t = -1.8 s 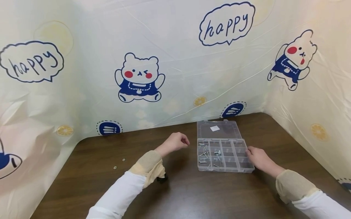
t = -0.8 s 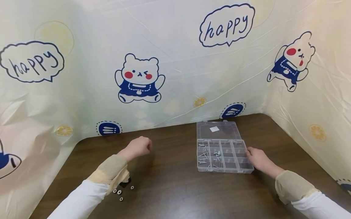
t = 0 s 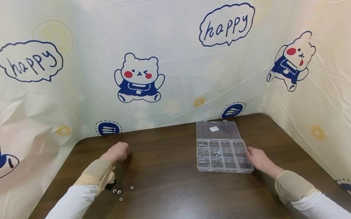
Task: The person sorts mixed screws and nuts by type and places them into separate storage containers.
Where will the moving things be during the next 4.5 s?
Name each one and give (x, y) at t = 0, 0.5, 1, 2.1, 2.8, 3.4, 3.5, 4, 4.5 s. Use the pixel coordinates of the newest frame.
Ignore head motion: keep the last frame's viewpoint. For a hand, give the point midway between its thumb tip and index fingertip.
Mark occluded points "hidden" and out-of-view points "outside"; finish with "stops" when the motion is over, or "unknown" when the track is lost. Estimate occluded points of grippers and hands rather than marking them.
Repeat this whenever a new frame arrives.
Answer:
small silver washer: (123, 161) (123, 160) (131, 159) (171, 149) (193, 144) (208, 140) (210, 139) (214, 142) (214, 142)
left hand: (120, 157) (118, 160) (125, 158) (165, 148) (186, 143) (202, 140) (204, 140) (206, 140) (199, 150)

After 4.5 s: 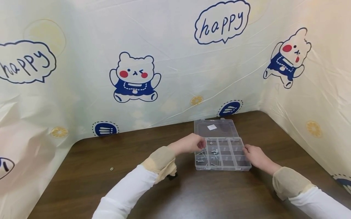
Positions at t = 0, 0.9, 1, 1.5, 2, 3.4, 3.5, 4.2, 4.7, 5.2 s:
small silver washer: (131, 187) (131, 187) (131, 187) (131, 187) (131, 187) (159, 175) (162, 172) (189, 152) (202, 141) (209, 134)
left hand: (197, 149) (169, 159) (165, 160) (144, 170) (132, 181) (152, 173) (155, 170) (182, 151) (196, 141) (204, 135)

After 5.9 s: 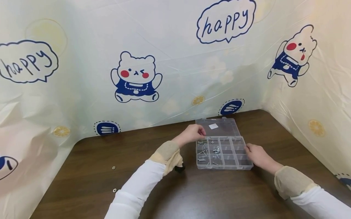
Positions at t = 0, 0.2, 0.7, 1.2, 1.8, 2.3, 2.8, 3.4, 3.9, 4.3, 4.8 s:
small silver washer: (121, 198) (121, 198) (121, 198) (121, 198) (121, 198) (121, 198) (122, 198) (123, 198) (139, 189) (152, 175) (167, 163)
left hand: (199, 137) (195, 140) (184, 148) (170, 163) (145, 175) (130, 187) (117, 198) (117, 199) (132, 188) (146, 177) (161, 164)

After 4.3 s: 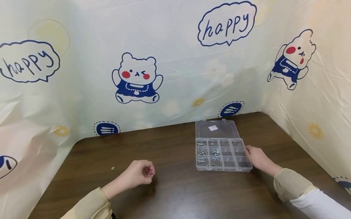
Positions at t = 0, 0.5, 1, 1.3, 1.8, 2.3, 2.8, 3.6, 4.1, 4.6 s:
small silver washer: (151, 176) (167, 164) (181, 152) (193, 145) (207, 136) hidden hidden hidden hidden hidden
left hand: (146, 178) (161, 165) (177, 152) (187, 145) (201, 138) (207, 136) (196, 141) (171, 157) (155, 165) (137, 172)

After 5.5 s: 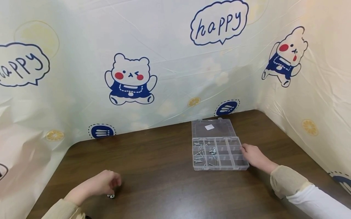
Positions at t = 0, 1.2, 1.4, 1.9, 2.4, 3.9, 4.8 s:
small silver washer: (109, 195) (126, 184) (137, 177) (162, 167) (176, 156) (209, 138) hidden
left hand: (109, 191) (120, 182) (131, 177) (156, 168) (171, 155) (203, 139) (186, 148)

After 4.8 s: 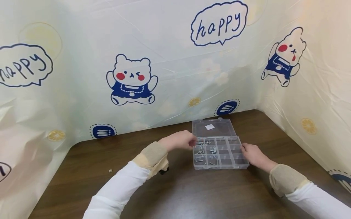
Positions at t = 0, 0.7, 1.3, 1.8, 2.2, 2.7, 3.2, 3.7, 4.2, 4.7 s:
small silver washer: (110, 171) (110, 171) (110, 171) (110, 171) (110, 171) (111, 171) (118, 170) (136, 162) (157, 153) (177, 142)
left hand: (187, 147) (154, 154) (135, 158) (119, 160) (108, 164) (107, 171) (110, 169) (128, 162) (150, 152) (170, 142)

